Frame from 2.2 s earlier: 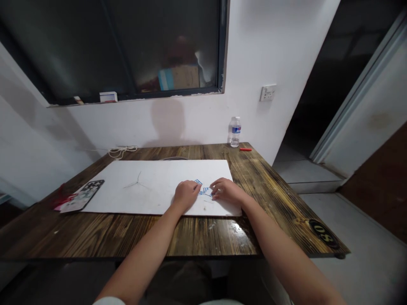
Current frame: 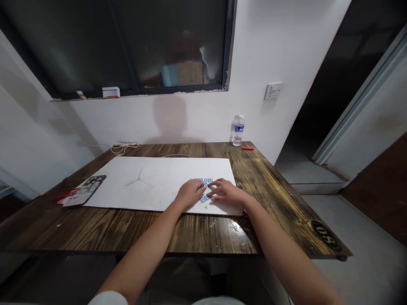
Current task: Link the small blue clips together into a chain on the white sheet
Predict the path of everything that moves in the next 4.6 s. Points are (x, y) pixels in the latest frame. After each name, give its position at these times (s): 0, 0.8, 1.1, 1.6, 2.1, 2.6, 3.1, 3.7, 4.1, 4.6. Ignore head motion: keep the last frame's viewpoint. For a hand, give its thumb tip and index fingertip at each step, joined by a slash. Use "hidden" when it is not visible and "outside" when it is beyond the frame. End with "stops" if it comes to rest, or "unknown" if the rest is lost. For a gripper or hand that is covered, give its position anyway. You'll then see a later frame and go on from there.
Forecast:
pile of small blue clips: (206, 188) (205, 192) (206, 190) (204, 191) (200, 188) (207, 190) (198, 191) (199, 185) (197, 192) (197, 192)
left hand: (206, 188)/(206, 186) (201, 184)/(199, 189) (210, 194)/(210, 185) (209, 198)/(208, 190) (201, 187)/(201, 180) (212, 203)/(216, 190) (195, 184)/(195, 182) (210, 200)/(214, 186) (207, 196)/(207, 182) (206, 196)/(209, 188)
right hand: (212, 200)/(208, 196) (214, 190)/(213, 193) (212, 198)/(207, 199) (213, 194)/(207, 187) (210, 197)/(207, 197) (208, 197)/(205, 182) (214, 194)/(210, 191) (213, 198)/(209, 184) (216, 195)/(210, 183) (214, 191)/(213, 195)

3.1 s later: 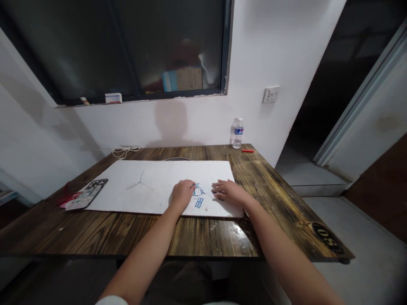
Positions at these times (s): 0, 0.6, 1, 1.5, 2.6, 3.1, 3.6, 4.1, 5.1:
left hand: (195, 186)/(196, 185) (211, 202)/(214, 188) (208, 199)/(207, 185) (207, 199)/(209, 191) (207, 194)/(209, 190) (207, 194)/(207, 195) (196, 184)/(191, 185) (207, 197)/(208, 186) (204, 195)/(204, 185)
right hand: (214, 196)/(211, 194) (214, 201)/(210, 187) (216, 198)/(211, 186) (214, 194)/(214, 197) (211, 195)/(206, 191) (214, 194)/(211, 193) (222, 186)/(223, 189) (215, 199)/(210, 194) (219, 194)/(224, 191)

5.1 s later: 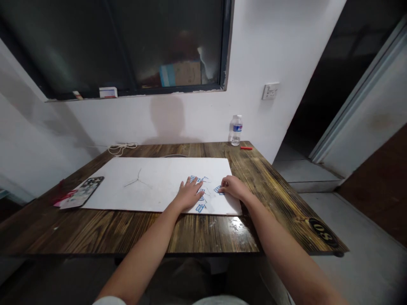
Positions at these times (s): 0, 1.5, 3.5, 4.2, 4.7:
pile of small blue clips: (200, 191) (207, 187) (202, 190) stops
left hand: (203, 192)/(203, 182) (209, 196)/(208, 185) (198, 179)/(200, 184) stops
right hand: (219, 191)/(223, 189) (213, 185)/(215, 191) (222, 185)/(217, 182) (221, 184)/(215, 181) (224, 181)/(218, 176)

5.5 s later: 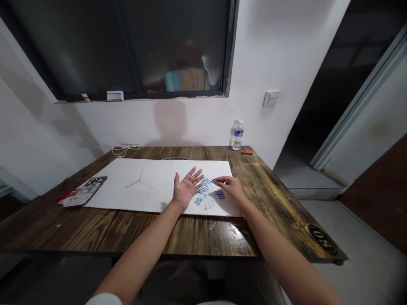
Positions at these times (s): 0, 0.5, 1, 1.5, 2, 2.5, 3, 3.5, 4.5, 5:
small blue clip: (216, 181) (210, 183) (207, 183) (201, 178) (196, 176) (195, 175) (193, 175) (200, 177) (205, 181) (206, 181)
small blue clip: (218, 193) (218, 193) (218, 193) (218, 193) (218, 194) (218, 192) (222, 174) (211, 178) (208, 181) (208, 181)
left hand: (178, 171)/(196, 167) (188, 172)/(208, 175) (210, 189)/(211, 191) (204, 181)/(203, 185) (199, 179)/(198, 181) (198, 179)/(197, 180) (196, 178)/(195, 178) (202, 182)/(200, 182) (208, 186)/(207, 187) (209, 188)/(208, 188)
right hand: (216, 183)/(215, 180) (212, 182)/(213, 184) (210, 186)/(210, 186) (219, 181)/(219, 183) (220, 196)/(220, 193) (221, 193)/(222, 192) (223, 177)/(225, 175) (213, 182)/(215, 182) (209, 185)/(212, 188) (208, 186)/(212, 189)

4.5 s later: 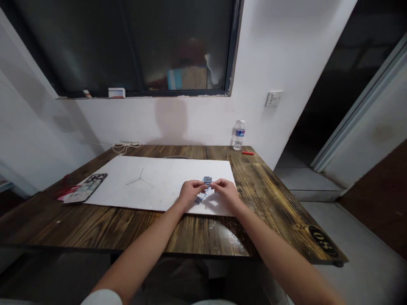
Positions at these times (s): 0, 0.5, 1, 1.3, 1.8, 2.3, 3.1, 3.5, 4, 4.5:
small blue clip: (206, 180) (207, 181) (206, 181) (203, 177) (195, 173) (196, 173) (197, 174) (196, 174) (199, 175) (204, 178)
small blue clip: (209, 180) (209, 181) (208, 181) (204, 179) (196, 175) (197, 175) (197, 176) (197, 176) (199, 177) (205, 180)
small blue clip: (221, 194) (221, 194) (221, 194) (221, 194) (219, 192) (218, 192) (218, 194) (218, 192) (215, 183) (211, 181)
left hand: (209, 186)/(207, 187) (210, 187)/(209, 187) (209, 186)/(208, 186) (206, 182)/(204, 183) (198, 177)/(196, 178) (199, 178)/(197, 178) (199, 178)/(197, 178) (199, 178)/(197, 178) (200, 179)/(199, 179) (206, 183)/(205, 183)
right hand: (211, 184)/(213, 187) (209, 185)/(213, 188) (210, 185)/(211, 188) (220, 177)/(221, 178) (220, 195)/(222, 192) (219, 196)/(221, 193) (221, 197)/(221, 193) (222, 193)/(221, 192) (216, 183)/(218, 184) (213, 183)/(215, 184)

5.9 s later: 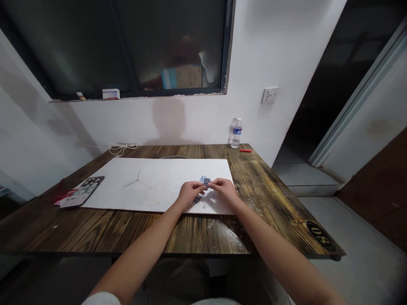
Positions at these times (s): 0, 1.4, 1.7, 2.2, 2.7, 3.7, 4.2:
small blue clip: (206, 181) (197, 177) stops
small blue clip: (207, 182) (198, 178) stops
small blue clip: (208, 182) (199, 179) stops
small blue clip: hidden hidden hidden (212, 194) (212, 188) (213, 176) (214, 179)
left hand: (207, 187)/(207, 187) (199, 180)/(198, 181) stops
right hand: (208, 185)/(210, 186) (211, 195)/(211, 190) (212, 200)/(212, 193) (212, 201)/(212, 195) (212, 189)/(217, 189) (216, 176)/(215, 177) (215, 178)/(215, 177)

